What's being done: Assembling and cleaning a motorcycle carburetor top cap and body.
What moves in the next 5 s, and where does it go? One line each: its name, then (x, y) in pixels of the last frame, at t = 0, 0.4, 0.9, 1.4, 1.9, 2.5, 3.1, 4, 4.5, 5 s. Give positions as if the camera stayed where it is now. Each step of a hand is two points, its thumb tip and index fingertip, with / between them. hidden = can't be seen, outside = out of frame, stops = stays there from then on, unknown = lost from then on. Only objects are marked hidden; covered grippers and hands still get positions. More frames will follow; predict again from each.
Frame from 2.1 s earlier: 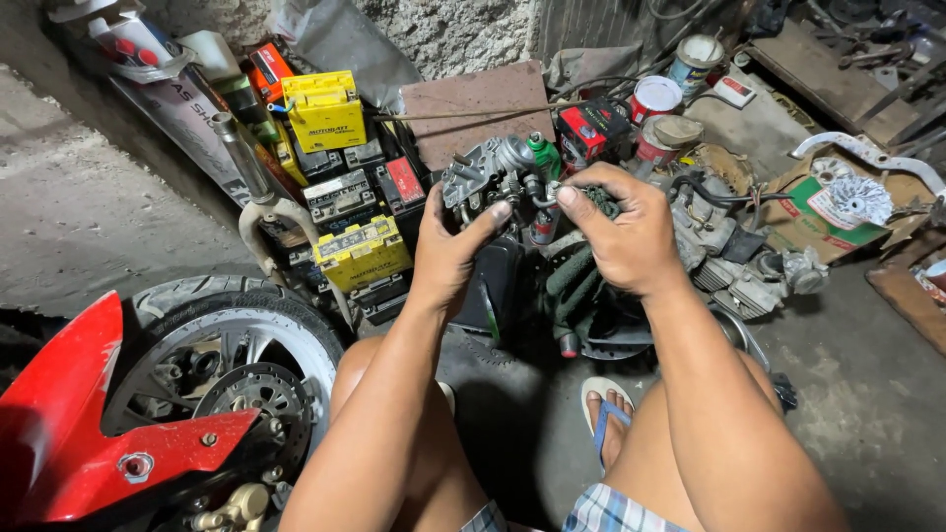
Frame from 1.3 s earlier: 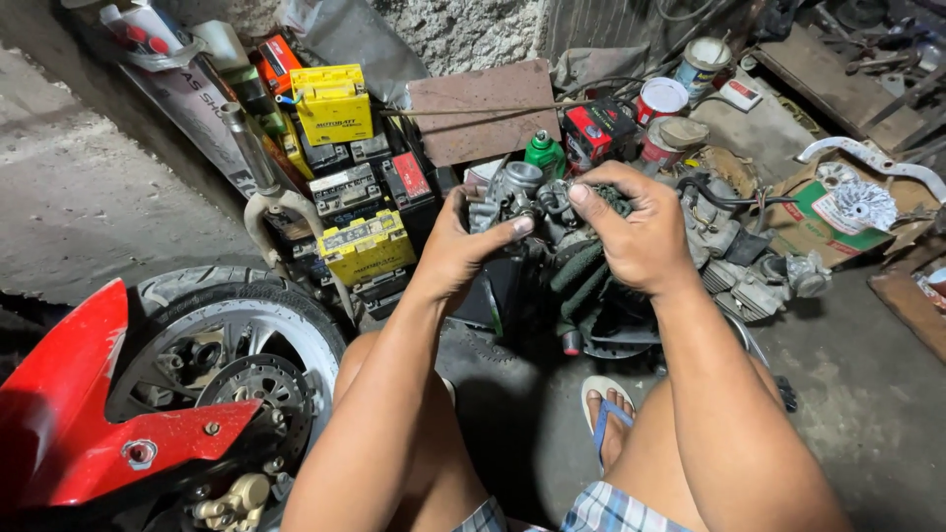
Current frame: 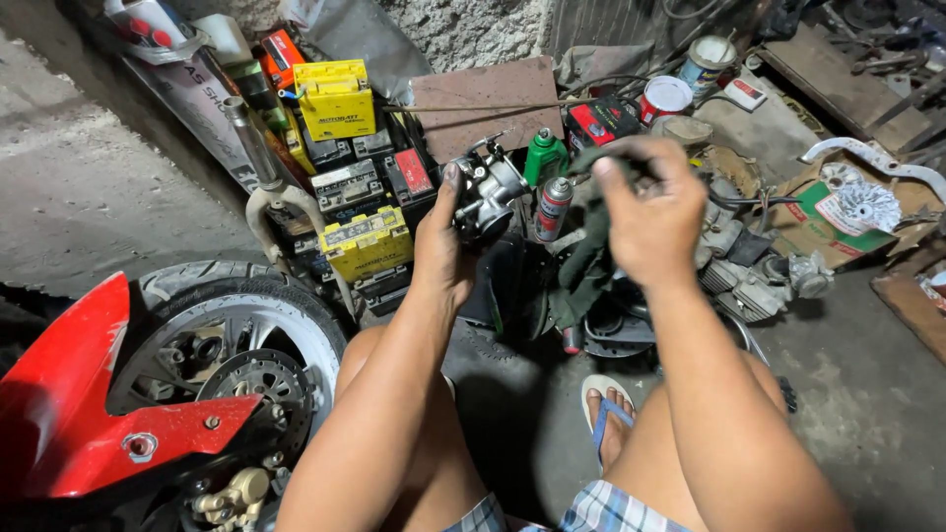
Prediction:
silver metal carburetor body: (486, 191) (503, 196) (500, 192) (506, 198) (504, 188) (500, 184) (508, 184) stops
dark green cleaning rag: (588, 244) (545, 252) (531, 275) (532, 275) (547, 252) (533, 275) (540, 274) (548, 264) (548, 254) (541, 285)
left hand: (463, 158)/(481, 180) (495, 168)/(496, 183) (488, 178)/(478, 185) (503, 185)/(493, 191) (480, 168)/(492, 182) (482, 167)/(488, 180) (488, 165)/(501, 175) (477, 161)/(511, 167) (463, 161)/(501, 167) (486, 177)/(491, 186)
right hand: (606, 162)/(612, 152) (545, 186)/(545, 176) (526, 222)/(517, 208) (527, 205)/(527, 197) (554, 194)/(547, 187) (529, 208)/(513, 189) (536, 201)/(528, 186) (552, 192)/(543, 184) (548, 183)/(552, 176) (533, 211)/(520, 175)

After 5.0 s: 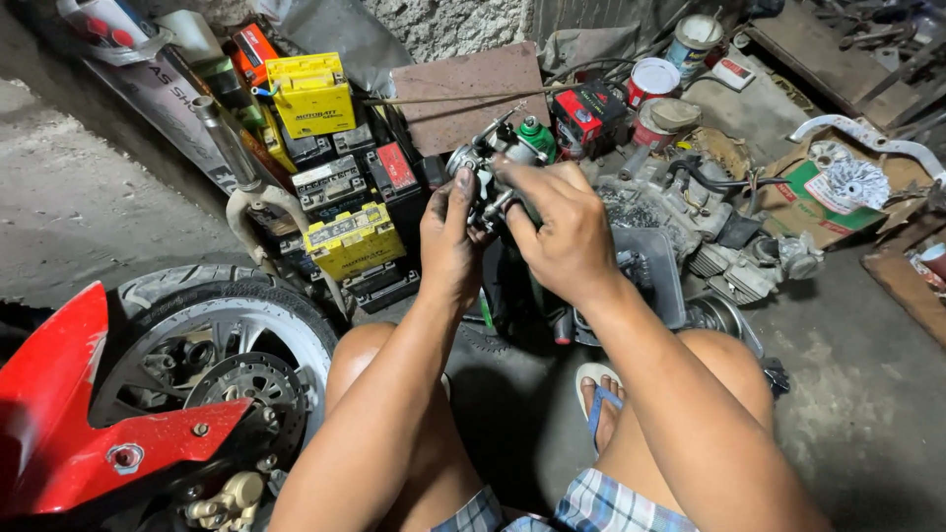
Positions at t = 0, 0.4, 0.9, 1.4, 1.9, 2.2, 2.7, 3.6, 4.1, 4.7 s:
dark green cleaning rag: (523, 278) (529, 268) (550, 239) (528, 264) (547, 234) (521, 267) (539, 230) (518, 251) (533, 249) (532, 248)
left hand: (464, 170)/(471, 178) (469, 173)/(476, 178) (454, 155)/(471, 168) (467, 167)/(470, 172) (472, 172)/(475, 176) (461, 173)/(465, 180) (424, 159)/(467, 155) (451, 164)/(480, 166) (434, 162)/(489, 171) (431, 167)/(488, 166)
right hand: (512, 203)/(497, 167) (527, 217)/(521, 131) (561, 166)/(578, 126) (521, 197)/(509, 125) (545, 178)/(550, 124) (514, 204)/(496, 160) (555, 172)/(541, 158) (525, 184)/(508, 174) (528, 181)/(537, 167) (520, 184)/(530, 162)

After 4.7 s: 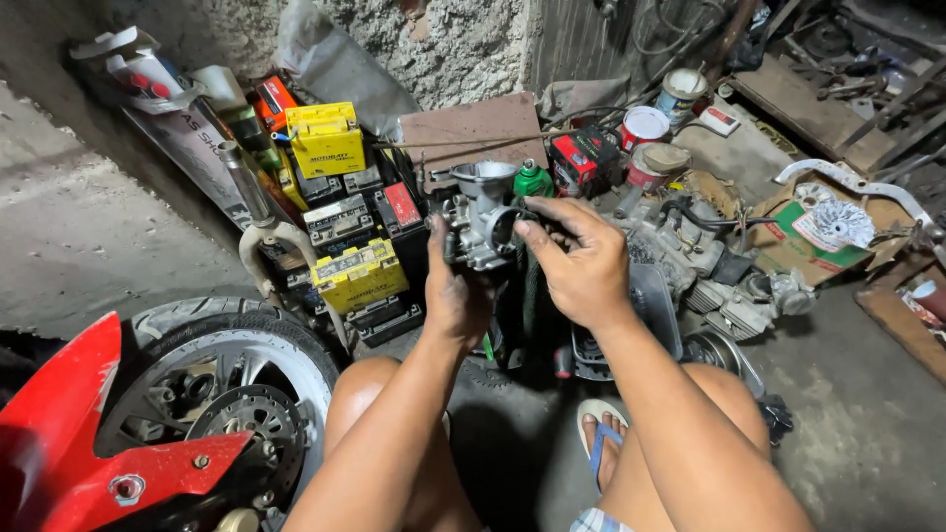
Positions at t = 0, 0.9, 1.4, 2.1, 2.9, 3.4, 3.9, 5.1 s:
silver metal carburetor body: (483, 216) (500, 231) (482, 225) (497, 233) (490, 227) (488, 228) (487, 227) (475, 224)
dark green cleaning rag: (532, 281) (548, 288) (554, 261) (547, 282) (544, 272) (538, 285) (537, 263) (536, 280)
left hand: (437, 204)/(490, 204) (465, 204)/(523, 234) (433, 205)/(509, 242) (462, 204)/(518, 240) (447, 208)/(514, 225) (448, 209)/(511, 224) (443, 209)/(513, 231) (431, 206)/(501, 220)
right hand: (520, 221)/(529, 201) (540, 210)/(528, 204) (567, 199)/(554, 188) (540, 227)/(521, 220) (541, 217)/(526, 206) (522, 224)/(507, 210) (536, 216)/(526, 203) (537, 216)/(519, 210)

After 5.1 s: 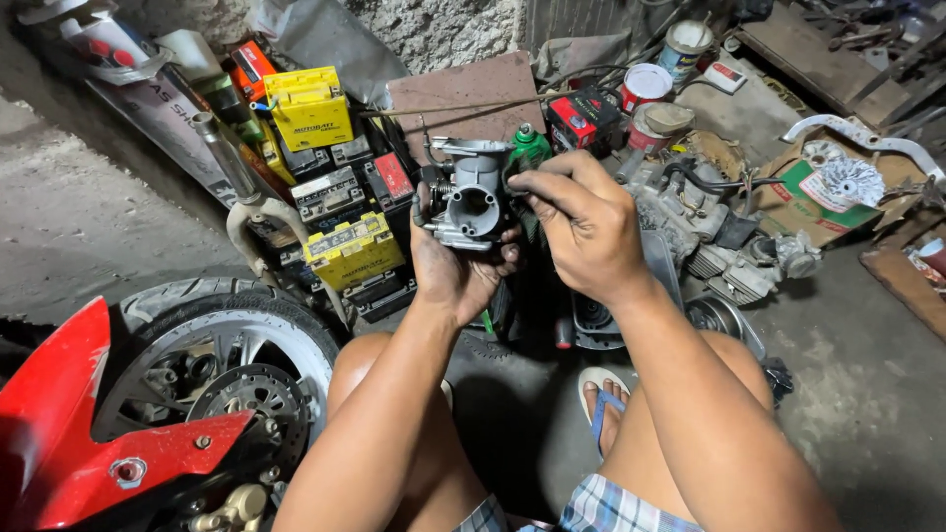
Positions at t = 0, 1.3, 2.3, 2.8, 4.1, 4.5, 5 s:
silver metal carburetor body: (467, 197) (507, 190) (502, 194) (494, 194) (477, 188) (485, 187) (488, 194)
dark green cleaning rag: (532, 254) (554, 250) (552, 253) (551, 249) (557, 206) (542, 261) (542, 250)
left hand: (420, 178)/(495, 191) (433, 181)/(505, 184) (474, 193)/(499, 190) (456, 187)/(509, 199) (424, 182)/(509, 206) (430, 179)/(513, 203) (434, 186)/(517, 217)
right hand: (531, 186)/(512, 180) (555, 161)/(555, 152) (549, 166)/(559, 146) (543, 172)/(548, 157) (579, 148)/(589, 146) (519, 189)/(524, 182) (532, 183)/(535, 175)

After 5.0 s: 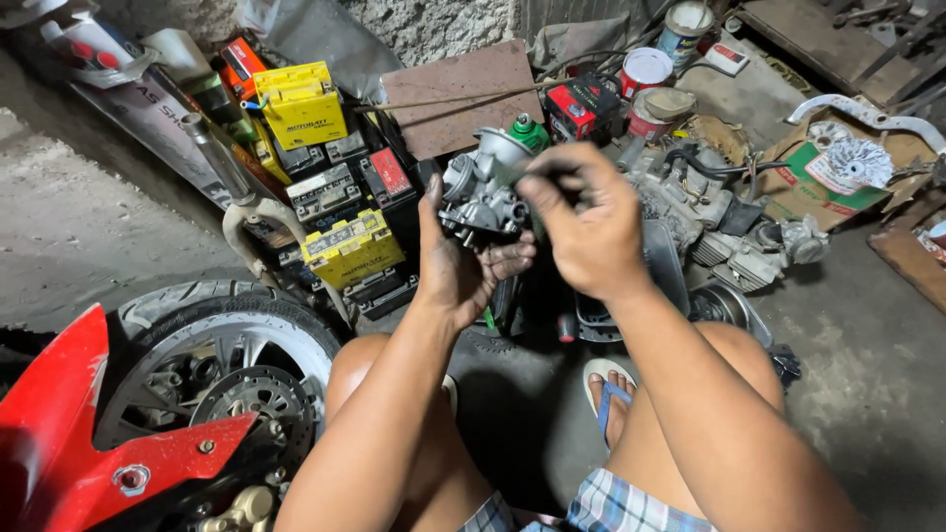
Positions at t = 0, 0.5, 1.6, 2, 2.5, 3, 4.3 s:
dark green cleaning rag: (541, 244) (529, 277) (542, 245) (537, 292) (543, 263) (542, 264) (538, 272)
right hand: (528, 175)/(532, 167) (502, 195)/(502, 185) (527, 177)/(532, 169) (496, 200)/(494, 182) (522, 181)/(529, 179) (539, 166)/(541, 162) (512, 206)/(518, 198)

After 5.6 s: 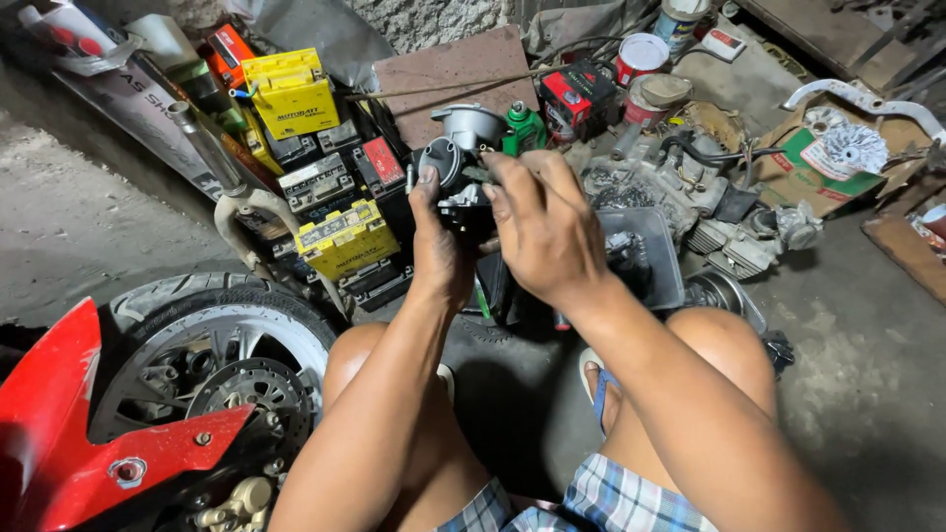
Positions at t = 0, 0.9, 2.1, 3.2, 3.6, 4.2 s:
silver metal carburetor body: (458, 166) (489, 172) (468, 168) (439, 167) stops
dark green cleaning rag: (479, 176) (568, 174) (538, 191) (532, 206) (523, 245) (524, 256)
left hand: (430, 163)/(467, 170) (430, 170)/(527, 200) (405, 167)/(508, 197) (386, 182)/(481, 192) stops
right hand: (492, 190)/(490, 159) (595, 120)/(612, 116) (556, 142)/(564, 139) (554, 141)/(559, 136) (508, 178)/(511, 167) (502, 187)/(505, 172)

